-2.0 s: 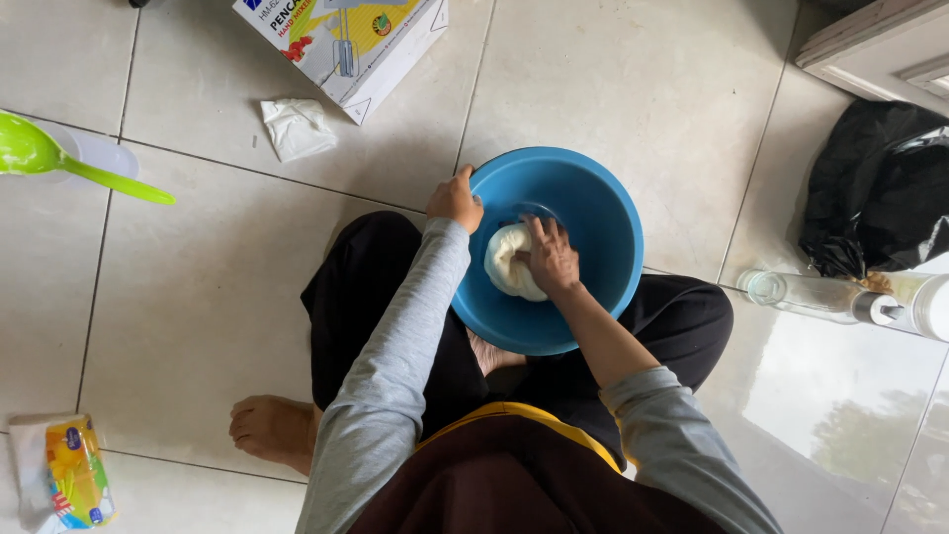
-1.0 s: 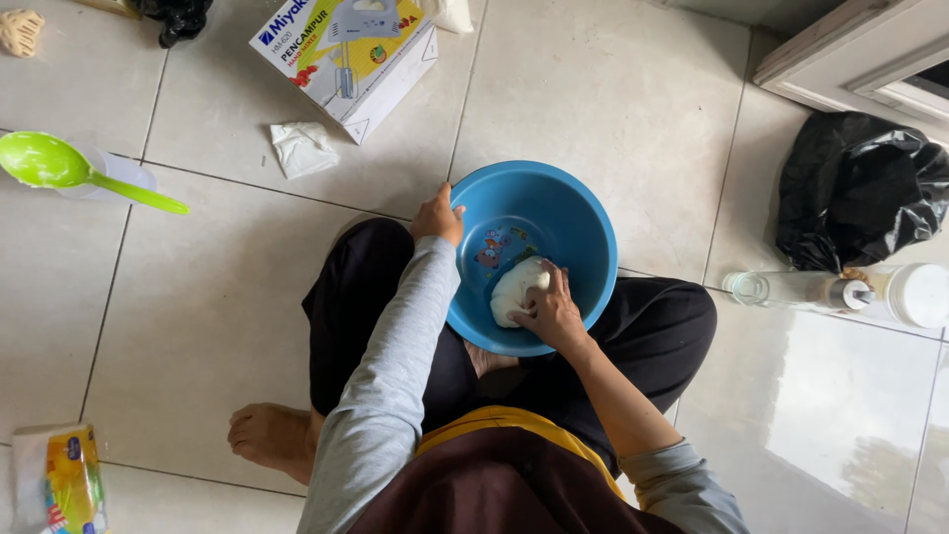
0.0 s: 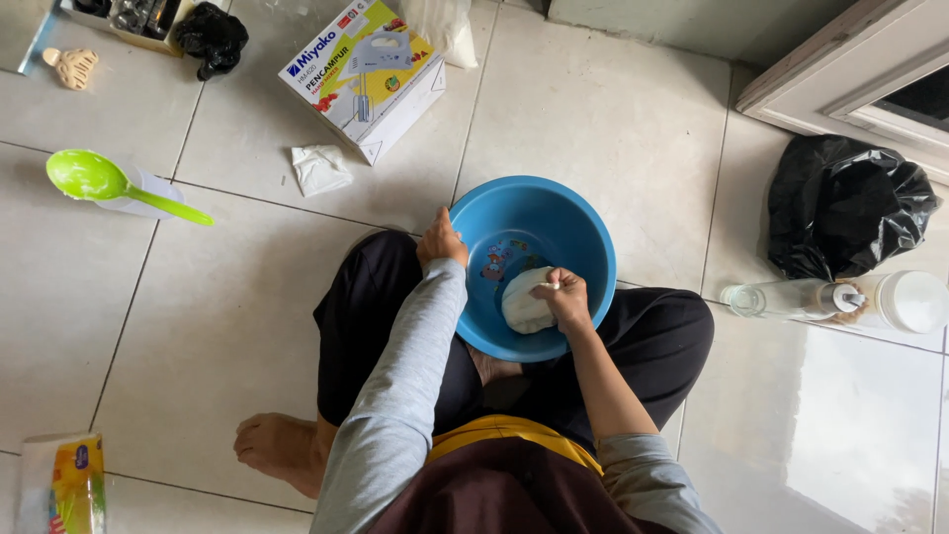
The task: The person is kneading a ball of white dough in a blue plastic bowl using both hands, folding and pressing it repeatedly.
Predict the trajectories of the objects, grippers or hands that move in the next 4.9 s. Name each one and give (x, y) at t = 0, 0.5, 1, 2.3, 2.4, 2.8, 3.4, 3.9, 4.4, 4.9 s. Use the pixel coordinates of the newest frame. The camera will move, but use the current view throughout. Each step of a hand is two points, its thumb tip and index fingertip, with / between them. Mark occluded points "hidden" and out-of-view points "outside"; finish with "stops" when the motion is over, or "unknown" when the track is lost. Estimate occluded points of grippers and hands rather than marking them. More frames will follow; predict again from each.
white dough ball: (528, 300) (533, 287) (514, 255) (514, 264) (514, 263) (508, 263) (492, 278) (514, 292) (498, 279) (505, 295)
left hand: (454, 232)/(445, 218) (451, 231)/(445, 221) (449, 235)/(441, 229) (462, 231)/(445, 217) (461, 230)/(446, 217) (460, 228)/(446, 215) (458, 226)/(444, 213) (461, 229)/(447, 215) (474, 209)/(464, 196) (475, 209)/(464, 196)
right hand: (534, 291)/(549, 286) (563, 281)/(576, 279) (493, 259)/(498, 250) (499, 318)/(486, 304) (502, 321)/(486, 313) (559, 236)/(552, 232) (472, 244)/(494, 241) (522, 291)/(547, 279) (485, 244)/(506, 244) (474, 273)/(479, 269)

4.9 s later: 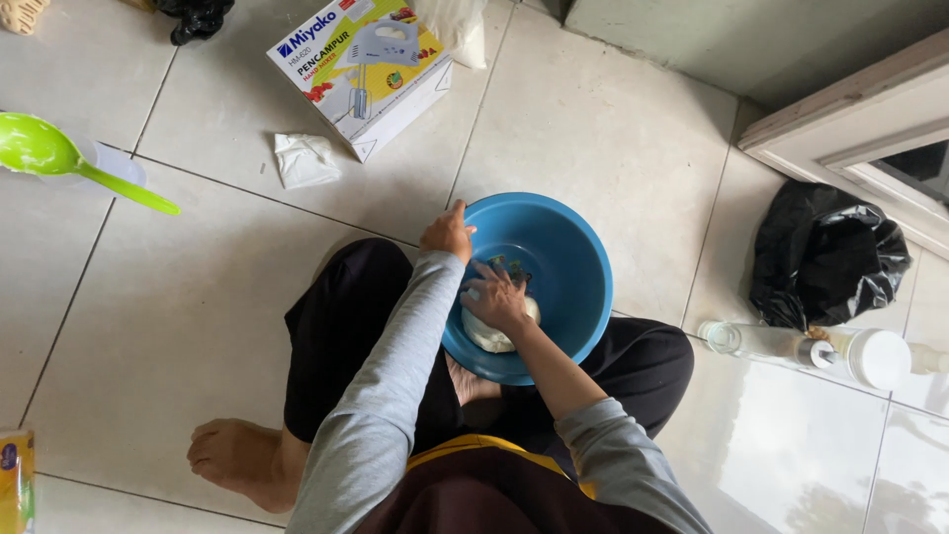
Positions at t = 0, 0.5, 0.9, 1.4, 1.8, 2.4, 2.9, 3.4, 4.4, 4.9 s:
white dough ball: (497, 325) (514, 337) (537, 338) (523, 277) (513, 264) (512, 261) (513, 282) (510, 274) (517, 297) (494, 288)
blue plastic bowl: (522, 288) (533, 289) (530, 290) (531, 283) (531, 280) (535, 273) stops
right hand: (464, 295)/(468, 289) (509, 349)/(519, 318) (544, 327)/(555, 306) (511, 285)/(536, 264) (482, 297)/(492, 277) (475, 287)/(479, 265) (523, 316)/(513, 303) (508, 229)/(524, 227) (513, 294)/(534, 252) (476, 266)/(495, 252)

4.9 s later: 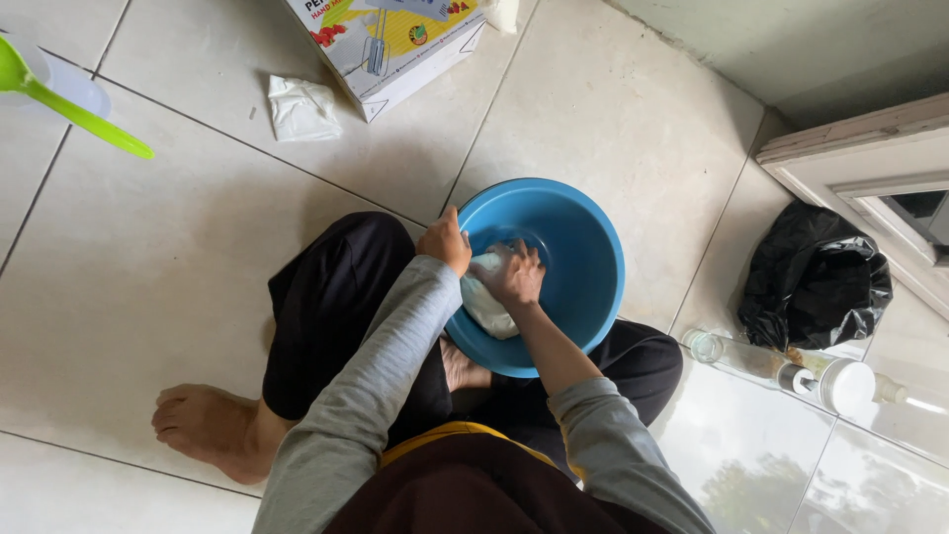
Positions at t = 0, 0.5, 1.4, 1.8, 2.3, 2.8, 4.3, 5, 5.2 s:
white dough ball: (488, 297) (493, 316) (546, 344) (533, 290) (502, 286) (503, 269) (484, 315) (491, 279) (498, 290)
left hand: (464, 232)/(452, 216) (464, 232)/(451, 210) (463, 234)/(451, 206) (460, 234)/(448, 207) (521, 204)/(513, 180) (479, 209)/(464, 201) (464, 215)/(462, 212) (470, 200)/(481, 185) (468, 199)/(479, 185)
right hand: (470, 269)/(491, 256) (486, 307)/(498, 293) (606, 346)/(610, 337) (549, 277)/(552, 274) (459, 319)/(470, 315) (450, 296)/(466, 289) (469, 345)/(483, 343) (485, 232)/(504, 225) (474, 262)/(478, 256)

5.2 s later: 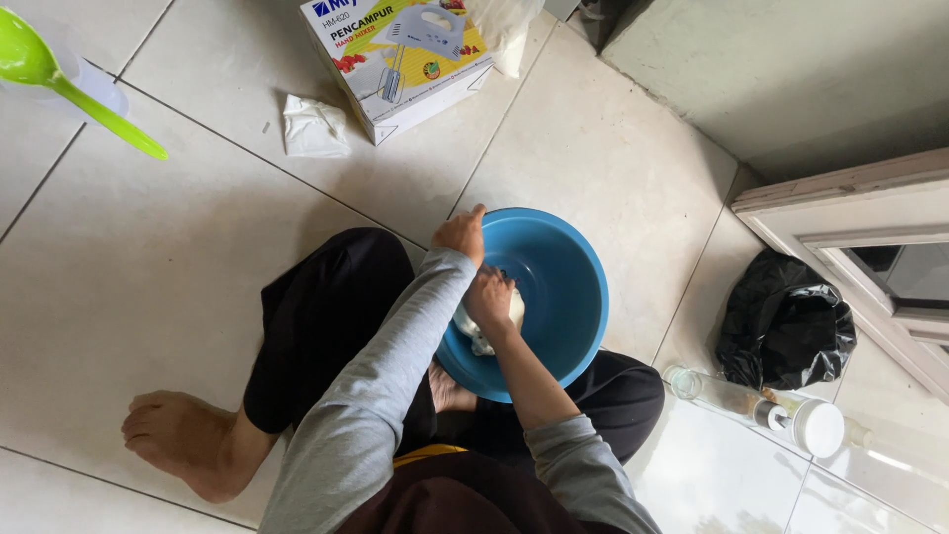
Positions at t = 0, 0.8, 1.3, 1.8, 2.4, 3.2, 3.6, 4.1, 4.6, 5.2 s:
white dough ball: (489, 316) (498, 332) (488, 311) (497, 303) (486, 323) (482, 316) (485, 303) (483, 313) (482, 325) (501, 349)
left hand: (468, 225)/(479, 213) (467, 231)/(474, 210) (474, 235)/(472, 211) (476, 235)/(473, 210) (477, 235)/(473, 207) (474, 235)/(467, 212) (476, 233)/(468, 217) (475, 225)/(467, 205) (473, 234)/(464, 217) (469, 237)/(457, 209)
right hand: (468, 287)/(472, 281) (498, 321)/(527, 293) (493, 272)/(505, 271) (502, 253)/(509, 259) (477, 322)/(486, 314) (459, 311)/(469, 288) (468, 267)/(480, 262) (467, 287)/(488, 286) (474, 350)/(490, 314) (503, 353)/(516, 337)

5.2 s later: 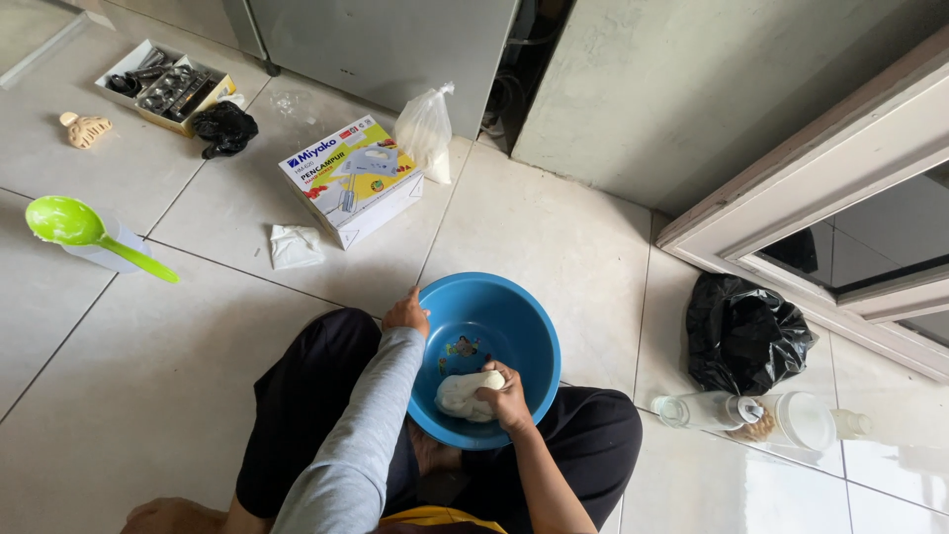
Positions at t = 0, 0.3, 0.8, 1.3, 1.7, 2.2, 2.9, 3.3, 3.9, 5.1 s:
white dough ball: (469, 395) (486, 394) (487, 367) (478, 354) (472, 358) (481, 343) (477, 329) (471, 326) (460, 322) (457, 345)
blue plastic bowl: (480, 360) (479, 361) (482, 352) (476, 352) (480, 356) (477, 345) (481, 334) stops
left hand: (426, 309)/(413, 290) (419, 309)/(414, 292) (426, 308)/(411, 290) (416, 312)/(395, 297) (423, 308)/(411, 291) (424, 292)/(412, 276) (425, 291)/(409, 280) (422, 294)/(409, 281) (421, 294)/(408, 283) (417, 309)/(404, 297)
right hand: (472, 397)/(480, 380) (509, 393)/(519, 372) (493, 351)/(505, 340) (476, 341)/(478, 329) (451, 338)/(458, 318) (426, 329)/(428, 324) (516, 328)/(517, 318) (504, 299)/(504, 300) (428, 326)/(435, 319) (469, 335)/(470, 345)

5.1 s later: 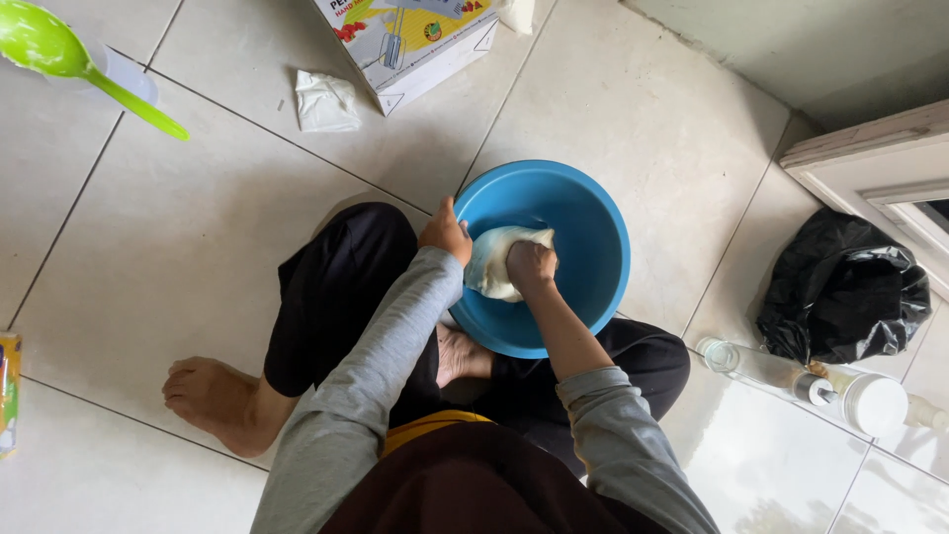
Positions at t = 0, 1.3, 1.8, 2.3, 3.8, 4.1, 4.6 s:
white dough ball: (503, 263) (506, 268) (487, 304) (514, 307) (521, 282) (518, 297) (540, 288)
left hand: (462, 220)/(449, 201) (471, 216)/(460, 199) (476, 216)/(466, 197) (494, 197)/(491, 179) (460, 239)/(449, 226) (468, 222)/(455, 199) (481, 204)/(465, 184)
right hand: (519, 254)/(518, 264) (531, 215)/(532, 235) (467, 295)/(476, 292) (516, 340)/(522, 282) (529, 276)/(508, 246) (527, 311)/(506, 258) (582, 280)/(589, 263)

